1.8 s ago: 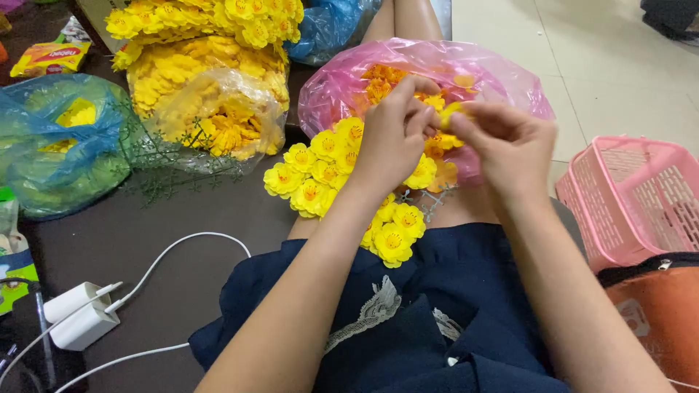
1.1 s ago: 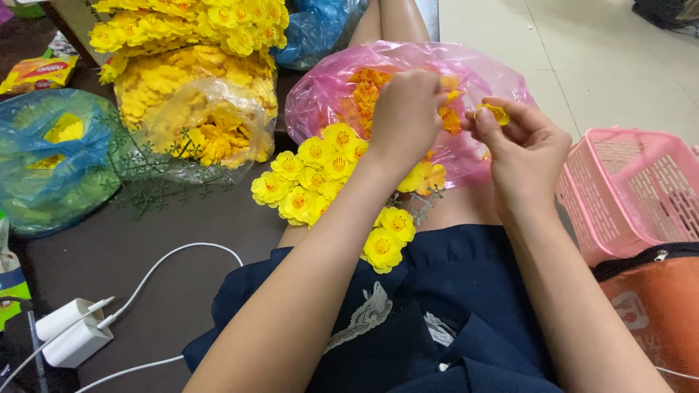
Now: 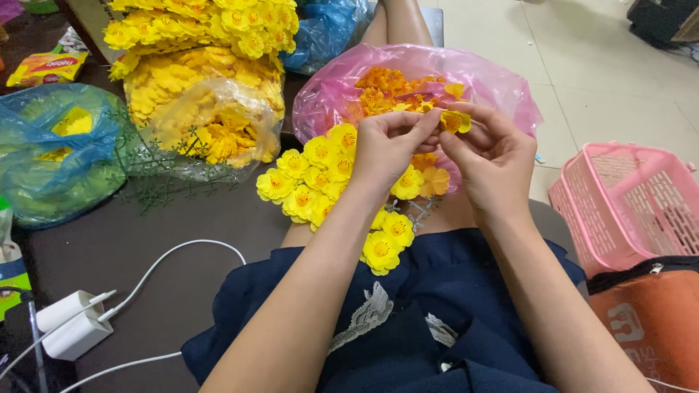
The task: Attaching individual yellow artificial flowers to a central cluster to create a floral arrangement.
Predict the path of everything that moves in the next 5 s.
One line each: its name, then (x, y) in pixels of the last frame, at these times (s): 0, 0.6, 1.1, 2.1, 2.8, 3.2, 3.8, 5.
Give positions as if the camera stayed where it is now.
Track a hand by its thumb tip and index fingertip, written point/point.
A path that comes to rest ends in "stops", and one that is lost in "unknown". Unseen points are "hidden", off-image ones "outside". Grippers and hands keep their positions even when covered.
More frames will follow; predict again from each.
yellow artificial flower: (457, 121) (471, 122) (474, 94) (453, 114) (458, 101) (455, 95) (456, 96) (431, 112)
yellow fabric petal piece: (428, 110) (437, 117) (427, 116) (422, 116) (419, 113) (427, 118) (429, 119) (411, 104)
left hand: (445, 110)/(441, 118) (442, 126)/(442, 128) (415, 126)/(416, 121) (425, 114)/(407, 112) (406, 104)/(393, 89) (409, 103)/(394, 95) (432, 108)/(412, 104) (413, 106)/(412, 99)
right hand: (440, 136)/(452, 97) (449, 124)/(470, 106) (450, 101)/(470, 81) (428, 122)/(443, 111) (435, 118)/(451, 93) (425, 147)/(443, 89) (444, 120)/(444, 88) (419, 116)/(413, 107)

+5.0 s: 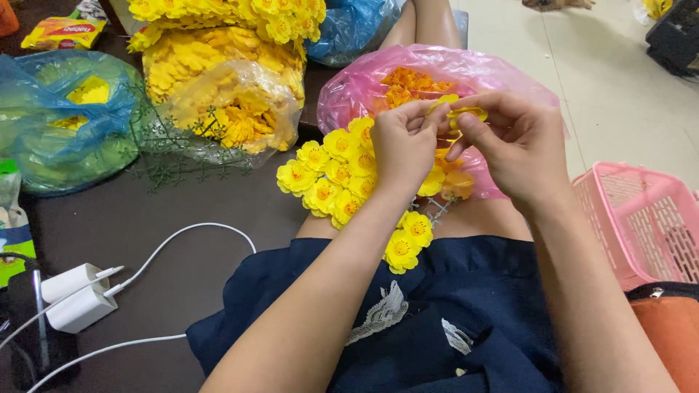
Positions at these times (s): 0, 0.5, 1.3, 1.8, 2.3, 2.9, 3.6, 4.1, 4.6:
yellow artificial flower: (467, 115) (457, 114) (464, 116) (465, 114) (469, 110) (540, 109) (532, 122) (530, 115) (516, 112)
yellow fabric petal piece: (446, 105) hidden hidden hidden hidden (477, 126) (479, 134) (485, 120) (482, 117)
left hand: (449, 107)/(447, 99) (451, 108)/(447, 96) (457, 113)/(461, 99) (460, 115)/(462, 101) (457, 113)/(465, 98) (468, 117)/(467, 112) (469, 146)/(471, 136) (484, 113)/(481, 118) (478, 118)/(467, 115)
right hand: (456, 118)/(451, 108) (454, 127)/(465, 123) (459, 124)/(467, 116) (459, 123)/(466, 123) (454, 121)/(480, 75) (527, 104)/(542, 103) (524, 116)/(521, 113) (495, 125)/(514, 108) (478, 122)/(511, 96)

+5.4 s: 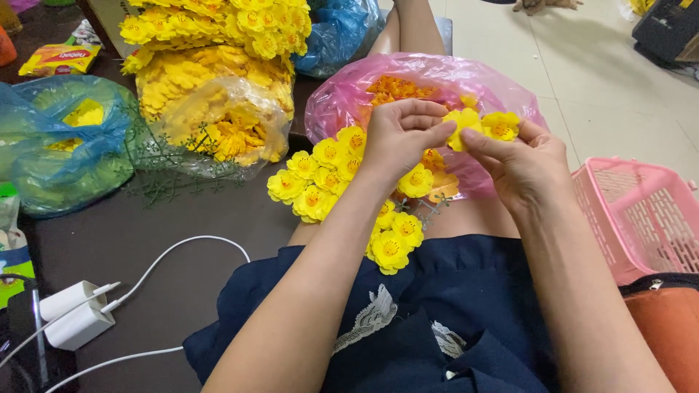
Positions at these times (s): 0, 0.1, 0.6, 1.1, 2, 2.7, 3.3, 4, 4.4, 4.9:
yellow artificial flower: (500, 127) (501, 130) (509, 129) (498, 128) (486, 118) (504, 133) (488, 127) (508, 127) (521, 127) (498, 116)
yellow fabric petal piece: (462, 127) (460, 128) (463, 119) (457, 126) (449, 120) (456, 133) (454, 127) (435, 123) (438, 122) (442, 120)
left hand: (459, 124)/(444, 110) (454, 123)/(443, 111) (453, 104)/(455, 125) (448, 121)/(445, 122) (449, 108)/(449, 112) (464, 125)/(442, 108) (450, 116)/(443, 111) (428, 110)/(422, 119) (478, 93)/(469, 111) (434, 110)/(427, 111)
right hand: (462, 127)/(486, 111) (461, 132)/(486, 113) (470, 128)/(490, 113) (463, 131)/(477, 114) (448, 122)/(476, 101) (474, 125)/(484, 126) (462, 129)/(476, 116) (472, 127)/(498, 108) (484, 136)/(503, 112) (488, 106)/(490, 102)

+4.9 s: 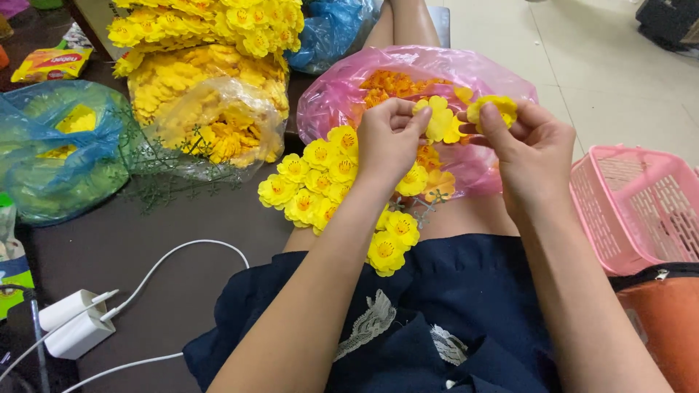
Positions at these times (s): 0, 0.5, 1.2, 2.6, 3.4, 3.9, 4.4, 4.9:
yellow artificial flower cluster: (337, 193) (337, 193) (337, 193) (337, 193) (347, 185) (344, 183) (339, 183) (363, 178)
yellow artificial flower: (493, 111) (445, 135) (452, 133) (462, 130) (457, 129) (468, 126) (466, 145) (430, 162)
left hand: (428, 107)/(421, 107) (437, 112)/(433, 109) (446, 121)/(449, 116) (446, 113)/(446, 107) (397, 206)/(396, 179) (400, 211)/(392, 178) (381, 205)/(386, 182) (412, 180)/(418, 181)
right hand: (482, 102)/(484, 97) (433, 144)/(452, 127) (442, 150)/(461, 125) (453, 140)/(452, 128) (436, 142)/(448, 120) (448, 137)/(458, 120) (450, 145)/(459, 131) (426, 166)/(429, 160)

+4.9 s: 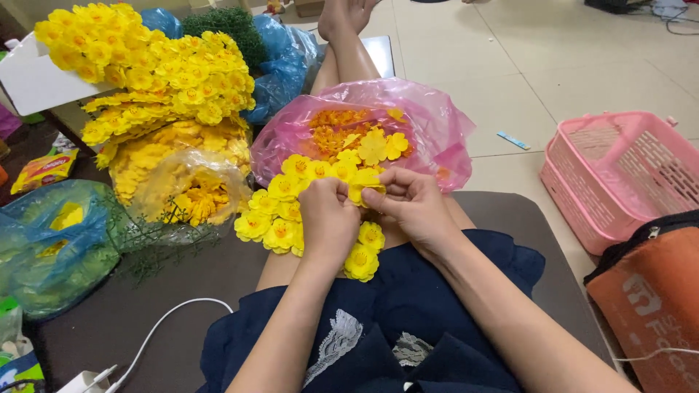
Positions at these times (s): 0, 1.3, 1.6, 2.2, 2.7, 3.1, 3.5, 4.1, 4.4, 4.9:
yellow artificial flower: (366, 186) (364, 195) (363, 198) (360, 197) (359, 197) (360, 198) (358, 197) (361, 211) stops
left hand: (356, 204)/(361, 204) (343, 194)/(356, 186) (344, 197)/(353, 190) (345, 198)/(350, 190) (342, 196)/(350, 199) (346, 197)/(351, 202) (347, 192)/(352, 195) (356, 211)/(353, 209) (356, 219)/(349, 208) (353, 201)/(358, 203)
right hand: (360, 190)/(365, 184) (361, 198)/(369, 189) (360, 201)/(368, 193) (356, 201)/(365, 192) (354, 204)/(365, 198) (356, 204)/(364, 198) (352, 203)/(360, 198) (361, 222)/(366, 214) (363, 214)/(369, 208) (359, 216)/(364, 208)

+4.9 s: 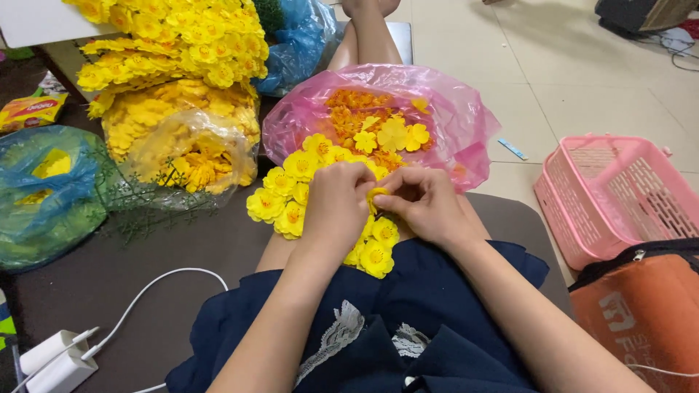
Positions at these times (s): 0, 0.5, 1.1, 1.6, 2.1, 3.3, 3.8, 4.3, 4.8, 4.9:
left hand: (371, 186)/(375, 188) (364, 191)/(369, 194) (361, 196)/(366, 195) (364, 200)/(371, 198) (368, 189)/(376, 187) (364, 194)/(372, 195) (360, 199)/(368, 200) (363, 202)/(369, 200) (377, 200)/(371, 187) (377, 200)/(371, 187)
right hand: (375, 202)/(380, 194) (377, 202)/(381, 196) (373, 202)/(379, 198) (381, 196)/(386, 192) (384, 192)/(387, 188) (376, 179)/(387, 163) (350, 112)/(337, 110) (341, 127)/(340, 121) (334, 128)/(334, 124) (332, 118)/(330, 116)

